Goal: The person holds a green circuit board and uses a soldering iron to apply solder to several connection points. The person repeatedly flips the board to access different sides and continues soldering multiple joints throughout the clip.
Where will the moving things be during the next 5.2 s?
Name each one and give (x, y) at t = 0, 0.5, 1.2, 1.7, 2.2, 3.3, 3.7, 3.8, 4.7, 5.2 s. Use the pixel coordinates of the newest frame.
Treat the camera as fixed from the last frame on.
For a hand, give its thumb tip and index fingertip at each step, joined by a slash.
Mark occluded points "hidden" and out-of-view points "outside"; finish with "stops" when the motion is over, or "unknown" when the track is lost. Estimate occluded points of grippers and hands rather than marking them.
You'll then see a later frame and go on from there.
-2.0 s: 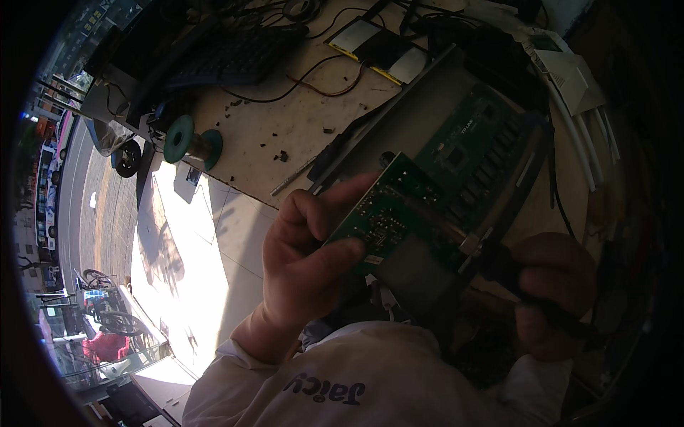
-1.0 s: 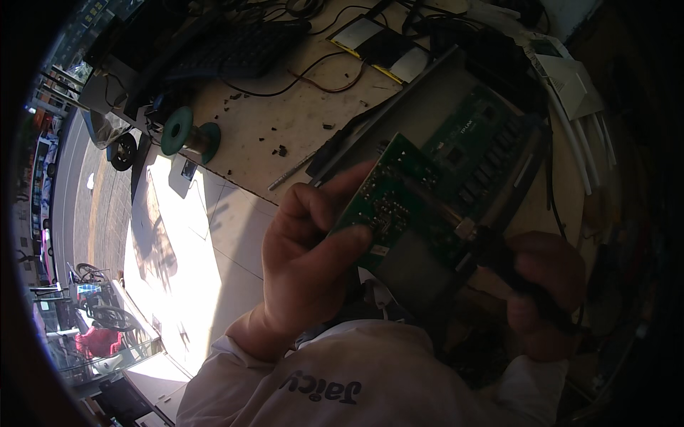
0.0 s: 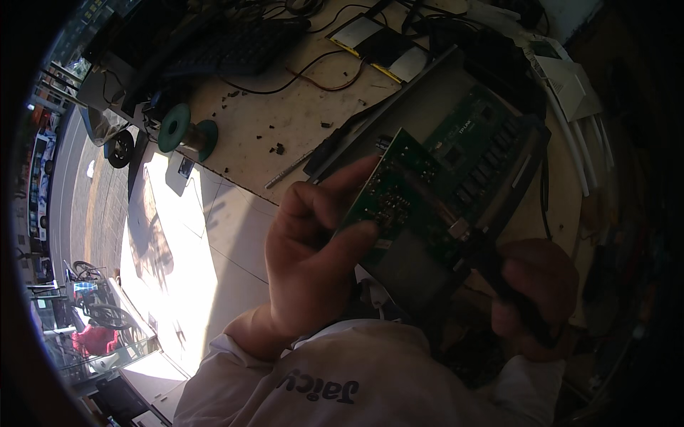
black-handled soldering iron: (480, 252) (478, 256) (482, 256) (480, 255) (478, 253) (480, 252) (496, 256) (495, 257) (487, 256) (481, 258)
left hand: (368, 232)/(332, 217) (372, 228)/(336, 218) (370, 233)/(332, 215) (370, 228)/(335, 217) (372, 226)/(335, 217) (364, 230)/(324, 215) (353, 231)/(313, 214) (351, 232)/(311, 214) (353, 232)/(312, 216) (358, 230)/(316, 218)
right hand: (485, 310)/(504, 267) (486, 318)/(505, 271) (486, 317)/(510, 270) (484, 313)/(506, 268) (475, 316)/(501, 268) (486, 313)/(505, 268) (504, 313)/(523, 268) (501, 314)/(520, 270) (494, 314)/(513, 268) (482, 321)/(504, 274)

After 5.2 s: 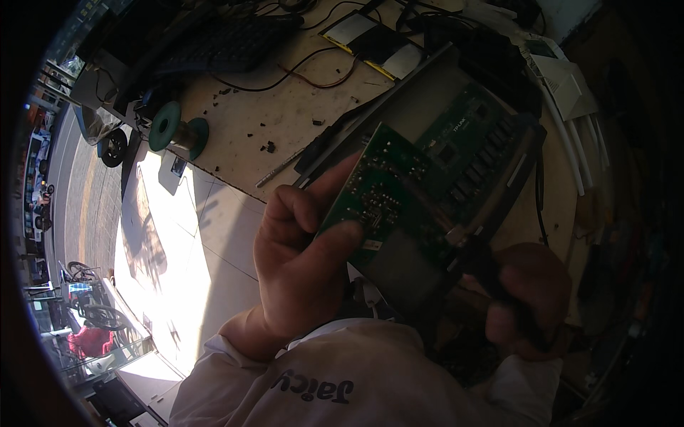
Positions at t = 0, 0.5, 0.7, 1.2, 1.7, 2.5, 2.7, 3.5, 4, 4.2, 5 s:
small green circuit board: (373, 190) (374, 189) (374, 189) (375, 190) (375, 191) (380, 194) (387, 207) (440, 221) stops
black-handled soldering iron: (476, 258) (474, 257) (475, 257) (478, 260) (479, 261) (492, 266) (536, 182) (471, 135) (471, 133) (470, 133) (459, 135)
right hand: (477, 322)/(499, 274) (476, 316)/(500, 275) (475, 319)/(501, 273) (478, 323)/(508, 274) (479, 325)/(508, 274) (499, 321)/(512, 268) (526, 265)/(520, 203) (474, 224)/(494, 141) (474, 226)/(501, 141) (473, 228)/(502, 142) (467, 202)/(480, 134)

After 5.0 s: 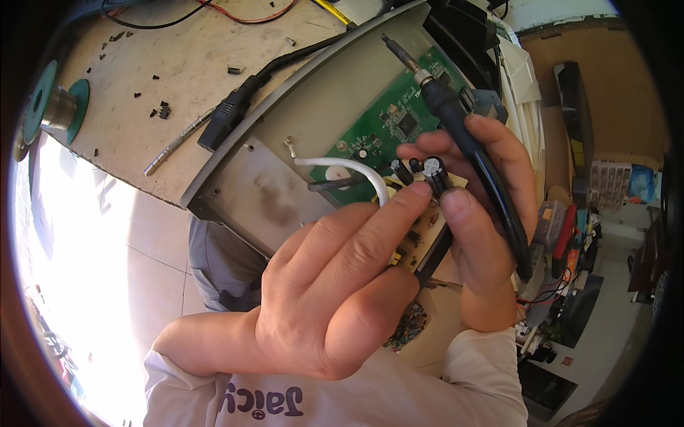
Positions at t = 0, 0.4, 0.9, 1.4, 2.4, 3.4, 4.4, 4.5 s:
small green circuit board: (423, 217) (423, 217) (420, 219) (419, 219) (407, 214) (344, 183) (360, 170) (360, 169)
black-handled soldering iron: (445, 107) (442, 105) (441, 104) (440, 106) (442, 108) (484, 244) (456, 254) (455, 254)
left hand: (389, 260)/(384, 270) (386, 256)/(387, 263) (385, 253)/(391, 261) (385, 256)/(394, 258) (370, 255)/(379, 255) (272, 217)/(264, 184) (312, 230)/(270, 203) (314, 229)/(271, 203)
right hand: (455, 195)/(464, 109) (451, 193)/(461, 110) (447, 197)/(459, 109) (446, 197)/(459, 109) (459, 189)/(458, 114) (510, 298)/(515, 239) (455, 311)/(481, 263) (454, 311)/(479, 263)

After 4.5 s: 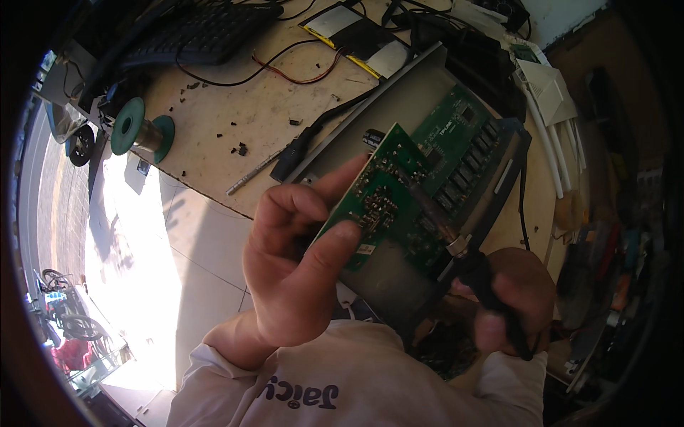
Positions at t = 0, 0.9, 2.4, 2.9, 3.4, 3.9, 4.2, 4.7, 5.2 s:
black-handled soldering iron: (471, 268) (466, 265) (455, 263) (457, 263) (457, 265) (453, 267) (454, 265) (467, 258) (467, 257)
left hand: (345, 233)/(317, 214) (354, 230)/(322, 214) (361, 229)/(324, 215) (359, 227)/(324, 212) (364, 230)/(327, 213) (367, 232)/(329, 218) (361, 230)/(327, 215) (341, 223)/(318, 209) (339, 227)/(317, 208)
right hand: (471, 323)/(491, 276) (471, 329)/(498, 269) (451, 314)/(473, 274) (455, 312)/(476, 272) (450, 316)/(467, 278) (447, 319)/(467, 279) (450, 317)/(468, 277) (470, 315)/(489, 263) (470, 322)/(490, 266)

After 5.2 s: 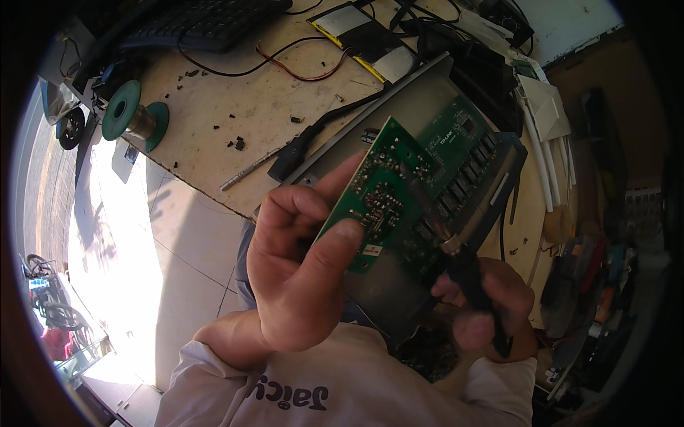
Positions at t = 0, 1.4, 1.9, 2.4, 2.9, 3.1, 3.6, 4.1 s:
left hand: (342, 232)/(320, 210) (362, 236)/(327, 219) (366, 236)/(331, 219) (363, 235)/(332, 219) (363, 234)/(329, 218) (363, 235)/(329, 219) (363, 236)/(329, 219) (358, 237)/(322, 216)
right hand: (463, 329)/(486, 275) (450, 321)/(473, 283) (448, 322)/(471, 283) (448, 320)/(471, 281) (450, 340)/(485, 281) (451, 340)/(486, 281) (450, 324)/(476, 282) (456, 323)/(476, 281)

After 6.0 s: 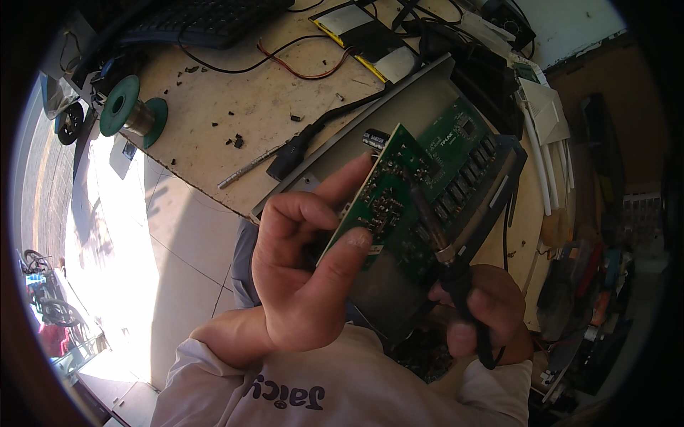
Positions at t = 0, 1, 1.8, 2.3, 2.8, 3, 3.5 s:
small green circuit board: (383, 194) (382, 193) (382, 193) (378, 203) (373, 217) stops
black-handled soldering iron: (456, 276) (457, 277) (463, 278) (515, 258) (492, 267) stops
right hand: (446, 325)/(465, 292) (452, 336)/(485, 286) (460, 346)/(490, 289) (514, 325)/(542, 269) (495, 318)/(515, 270) stops

